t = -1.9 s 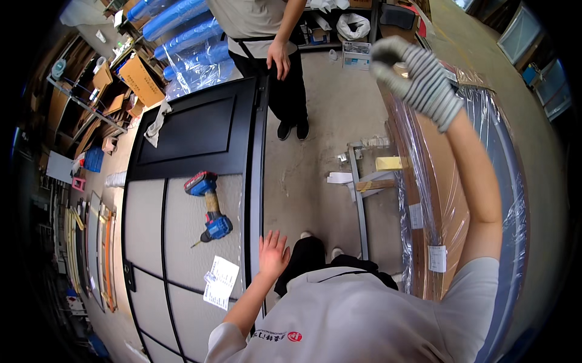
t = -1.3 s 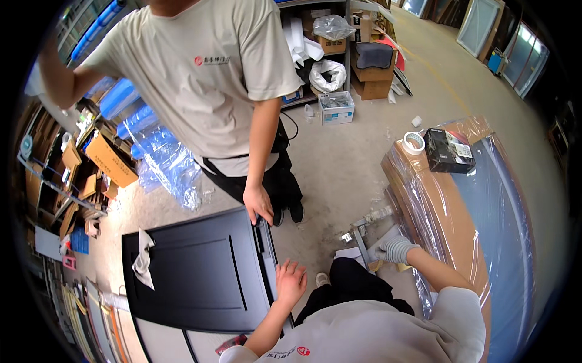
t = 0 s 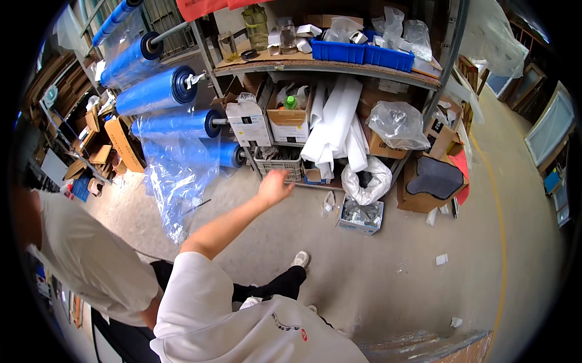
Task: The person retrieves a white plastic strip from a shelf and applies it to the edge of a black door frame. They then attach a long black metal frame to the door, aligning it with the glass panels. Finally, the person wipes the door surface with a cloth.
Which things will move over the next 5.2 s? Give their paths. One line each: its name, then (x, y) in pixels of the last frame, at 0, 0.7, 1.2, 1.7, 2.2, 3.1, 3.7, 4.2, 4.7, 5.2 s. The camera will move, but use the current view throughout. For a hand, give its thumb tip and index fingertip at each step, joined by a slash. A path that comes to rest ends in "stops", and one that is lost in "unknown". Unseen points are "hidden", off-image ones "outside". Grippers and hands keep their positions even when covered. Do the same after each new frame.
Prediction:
long white carton with open flap: (308, 31) (315, 27) (297, 49) (293, 78) (297, 83) hidden hidden hidden hidden hidden
long white carton with label: hidden hidden hidden hidden hidden (408, 42) (397, 35) (396, 43) (398, 55) (394, 59)
left hand: (293, 184)/(289, 173) (307, 33)/(311, 26) (286, 68)/(272, 61) (267, 84)/(264, 88) (271, 83)/(268, 85) (406, 55)/(415, 49) (386, 35)/(379, 27) (370, 35)/(368, 37) (376, 68)/(380, 70) (371, 75)/(372, 74)
right hand: (352, 324)/(357, 326) (375, 275)/(379, 281) (393, 189)/(395, 190) (375, 180)/(376, 180) (381, 196)/(384, 197) (391, 220)/(393, 225) (392, 216)/(393, 221) (392, 210)/(394, 213) (387, 215)/(389, 218) (387, 213)/(389, 216)

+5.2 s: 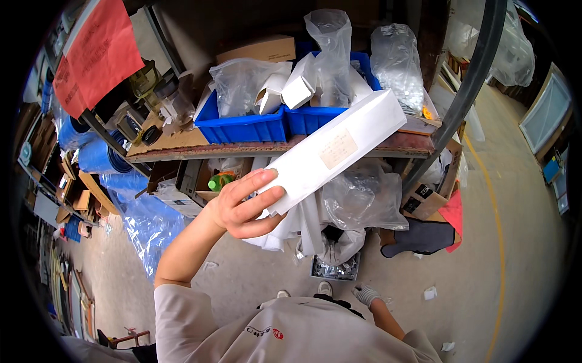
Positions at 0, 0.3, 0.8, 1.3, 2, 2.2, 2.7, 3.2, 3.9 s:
long white carton with label: (333, 150) (336, 138) (370, 74) (361, 79) (361, 79) (361, 79) (361, 79) (361, 79) hidden
creased long white carton: (271, 93) (271, 93) (271, 93) (279, 91) (228, 88) (242, 108) (240, 135) (249, 134) (203, 281)
left hand: (280, 203)/(278, 206) (295, 179)/(305, 187) (374, 122)/(396, 107) (282, 96)/(265, 67) (201, 131)/(194, 105) (223, 172)/(227, 167) (217, 197)/(220, 199) (219, 199)/(226, 198) (223, 315)/(201, 309)
right hand: (351, 290)/(356, 288) (350, 292)/(355, 290) (357, 292)/(361, 292) (362, 285)/(365, 283) (346, 293)/(350, 289) (349, 288)/(353, 286) (345, 293)/(350, 289) (348, 287)/(353, 284) (281, 291)/(279, 288)

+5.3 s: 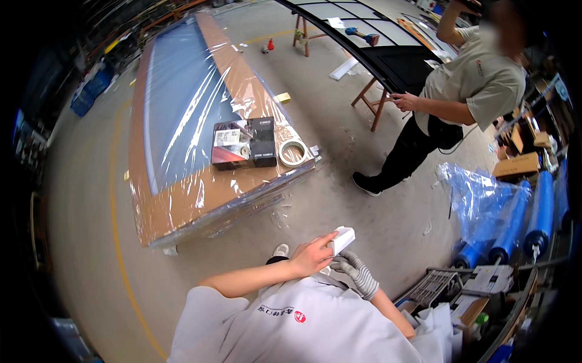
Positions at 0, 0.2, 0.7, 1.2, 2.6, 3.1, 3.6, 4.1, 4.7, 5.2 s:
creased long white carton: (339, 242) (317, 221) (310, 199) (356, 146) (381, 80) (361, 49) (366, 25) (376, 30) (367, 34) (376, 26)
left hand: (331, 259)/(329, 255) (312, 253)/(311, 249) (302, 239)/(309, 229) (330, 6)/outside outside (365, 26)/(366, 17) (365, 20)/(371, 17) (367, 31)/(371, 26) (370, 29)/(376, 41) (378, 21)/(379, 27)
right hand: (341, 261)/(338, 251) (325, 243)/(319, 238) (310, 221)/(309, 220) (363, 165)/(358, 166) (391, 84)/(385, 91) (368, 49)/(367, 54) (371, 24)/(368, 28) (378, 33)/(376, 37) (366, 34)/(366, 38) (376, 34)/(380, 39)

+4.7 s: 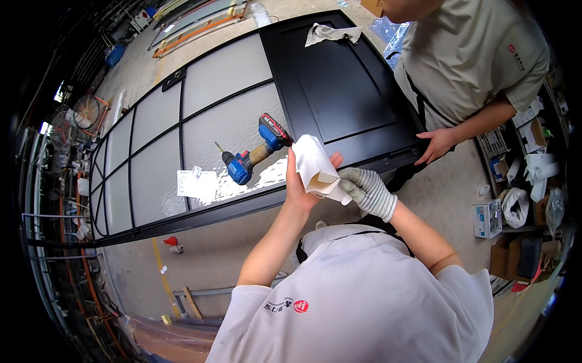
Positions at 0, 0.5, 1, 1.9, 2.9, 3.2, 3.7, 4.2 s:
creased long white carton: (316, 167) (288, 131) (282, 112) (293, 118) (290, 112) (317, 134) (323, 156) (305, 139)
left hand: (291, 149)/(320, 145) (286, 121)/(285, 120) (274, 106)/(272, 103) (266, 111)/(292, 107) (301, 115)/(293, 101) (347, 147)/(320, 127) (364, 175)/(348, 145) (339, 149)/(312, 127)
right hand: (342, 183)/(337, 181) (329, 148)/(331, 141) (339, 136)/(323, 133) (325, 162)/(321, 144) (331, 139)/(331, 133) (331, 156)/(321, 148) (327, 163)/(314, 155) (334, 167)/(326, 168)

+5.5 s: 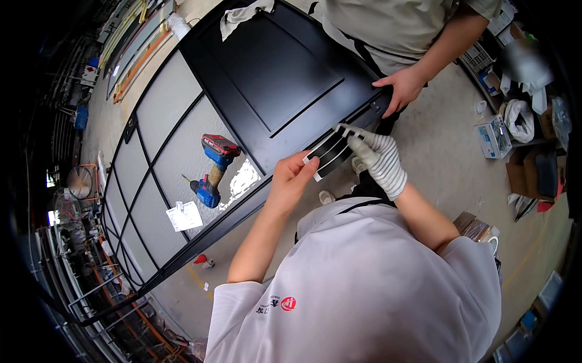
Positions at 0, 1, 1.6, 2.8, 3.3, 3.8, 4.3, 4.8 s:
white sheet of black adhesive strips: (330, 153) (336, 173) (336, 185) (330, 166) (332, 181) (321, 183) (328, 183) (327, 186)
left hand: (316, 160)/(322, 161) (348, 161)/(352, 156) (346, 172)/(348, 167) (329, 146)/(335, 152) (336, 156)/(337, 170) (320, 164)/(325, 174) (326, 163)/(331, 174) (325, 167)/(331, 177)
right hand: (352, 138)/(344, 132) (368, 147)/(364, 140) (384, 111)/(379, 108) (374, 128)/(370, 114) (349, 166)/(345, 160) (354, 137)/(354, 135) stops

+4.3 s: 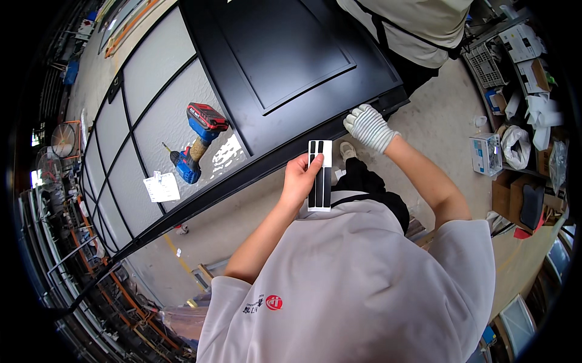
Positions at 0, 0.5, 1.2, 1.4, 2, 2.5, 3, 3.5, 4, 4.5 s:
white sheet of black adhesive strips: (320, 176) (319, 180) (315, 175) (316, 176) (315, 178) (308, 181) (305, 181) (304, 175) (304, 179) (309, 180)
left hand: (321, 155)/(324, 167) (320, 159)/(323, 170) (312, 155)/(319, 163) (313, 156)/(320, 164) (313, 157)/(319, 165) (304, 161)/(311, 168) (300, 162)/(307, 167) (300, 156)/(306, 161) (299, 159)/(305, 165) (307, 160)/(312, 166)

